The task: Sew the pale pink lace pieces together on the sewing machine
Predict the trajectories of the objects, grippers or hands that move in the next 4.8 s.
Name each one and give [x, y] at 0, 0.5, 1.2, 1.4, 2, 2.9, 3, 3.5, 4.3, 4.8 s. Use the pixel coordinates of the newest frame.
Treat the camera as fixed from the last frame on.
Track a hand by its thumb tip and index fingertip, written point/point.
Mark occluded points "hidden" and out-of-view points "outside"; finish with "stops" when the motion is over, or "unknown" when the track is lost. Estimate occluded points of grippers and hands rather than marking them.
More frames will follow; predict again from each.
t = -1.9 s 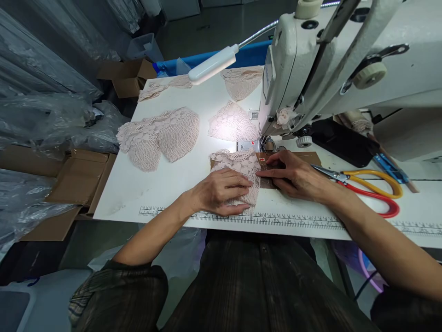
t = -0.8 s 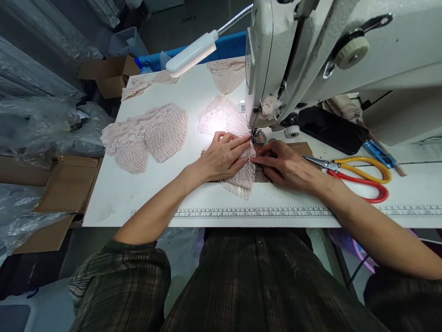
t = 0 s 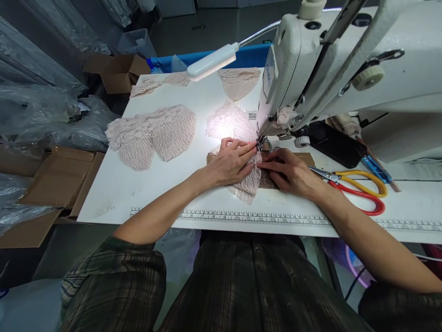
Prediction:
pale pink lace piece: [244, 177] [243, 177] [244, 177] [245, 176] [246, 165] [246, 161] [245, 158] [246, 161] [246, 162] [242, 153]
left hand: [251, 165]/[260, 154] [252, 164]/[259, 155] [255, 167]/[257, 163] [252, 170]/[257, 161] [253, 161]/[258, 152] [243, 157]/[244, 153] [244, 148]/[246, 146] [247, 169]/[246, 166] [246, 160]/[252, 160] [250, 171]/[256, 172]
right hand: [269, 173]/[256, 169] [270, 172]/[256, 169] [269, 173]/[255, 168] [268, 172]/[255, 164] [266, 165]/[255, 157] [271, 168]/[257, 162] [270, 167]/[257, 161] [271, 173]/[256, 169] [264, 178]/[253, 165] [263, 192]/[255, 183]

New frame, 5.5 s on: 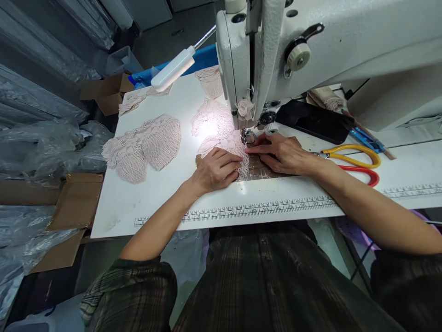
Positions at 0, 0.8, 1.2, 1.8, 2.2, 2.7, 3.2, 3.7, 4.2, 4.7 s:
pale pink lace piece: [227, 149] [224, 150] [223, 147] [223, 147] [224, 145] [224, 145] [222, 142] [222, 140] stops
left hand: [235, 168]/[240, 170] [241, 167]/[242, 169] [241, 163]/[244, 162] [240, 165]/[242, 161] [240, 165]/[239, 168] [242, 167]/[241, 168] [239, 173]/[242, 170] [240, 172]/[241, 166] [241, 169]/[242, 158] [240, 166]/[243, 152]
right hand: [260, 155]/[244, 154] [258, 159]/[247, 159] [258, 156]/[244, 150] [260, 156]/[246, 150] [260, 156]/[245, 151] [258, 160]/[243, 159] [259, 160]/[243, 160] [256, 158]/[243, 155] [253, 157]/[243, 150] [257, 152]/[246, 145]

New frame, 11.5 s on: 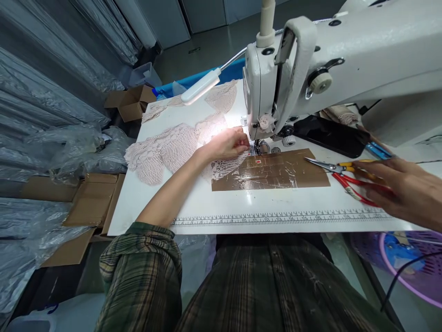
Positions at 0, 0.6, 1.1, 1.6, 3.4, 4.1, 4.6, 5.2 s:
pale pink lace piece: [227, 161] [228, 165] [229, 165] [228, 164] [226, 136] stops
pale pink lace piece: [161, 150] [161, 150] [161, 150] [161, 150] [161, 150] [229, 173] [242, 189] [260, 205]
scissors with red and yellow handles: [326, 180] [297, 183] [273, 173] [271, 171] hidden [366, 175] stops
left hand: [246, 150]/[246, 152] [251, 153]/[249, 145] [248, 153]/[247, 143] [246, 148]/[246, 140] unknown

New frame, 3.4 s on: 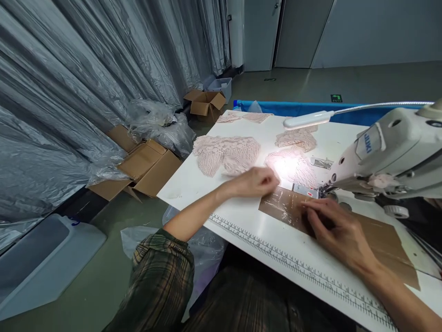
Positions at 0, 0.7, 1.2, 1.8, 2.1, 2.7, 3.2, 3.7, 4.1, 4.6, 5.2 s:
pale pink lace piece: [227, 152] [278, 198] [301, 224] [314, 253] [317, 224] [323, 227] [291, 217] [282, 211] [287, 208] [282, 206] [287, 206]
right hand: [309, 214]/[301, 207] [307, 207]/[300, 202] [299, 246]/[292, 233] [361, 274]/[371, 289] [350, 213]/[350, 218] [358, 224]/[349, 215] [319, 202]/[310, 201] [318, 218]/[307, 204] [331, 210]/[317, 195] [327, 212]/[309, 198] [329, 215]/[309, 204]

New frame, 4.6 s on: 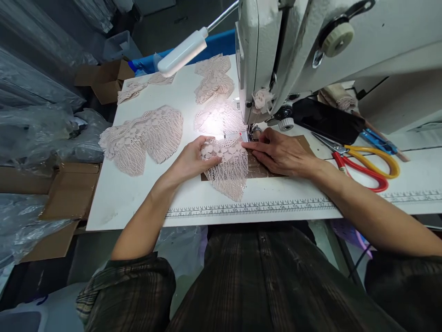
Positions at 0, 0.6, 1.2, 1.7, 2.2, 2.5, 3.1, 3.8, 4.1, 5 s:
left hand: [222, 160]/[219, 143] [232, 190]/[230, 187] [237, 192]/[239, 185] [237, 195]/[242, 185] [228, 180]/[231, 180] [231, 183]/[233, 183] [235, 186]/[239, 184] [228, 141]/[223, 144] [231, 139]/[226, 141] [244, 157]/[250, 145]
right hand: [255, 154]/[242, 148] [255, 156]/[241, 153] [254, 155]/[241, 148] [255, 155]/[244, 145] [263, 153]/[246, 151] [259, 156]/[245, 155] [261, 166]/[244, 165] [262, 165]/[245, 165] [261, 166]/[245, 166] [261, 162]/[246, 161]

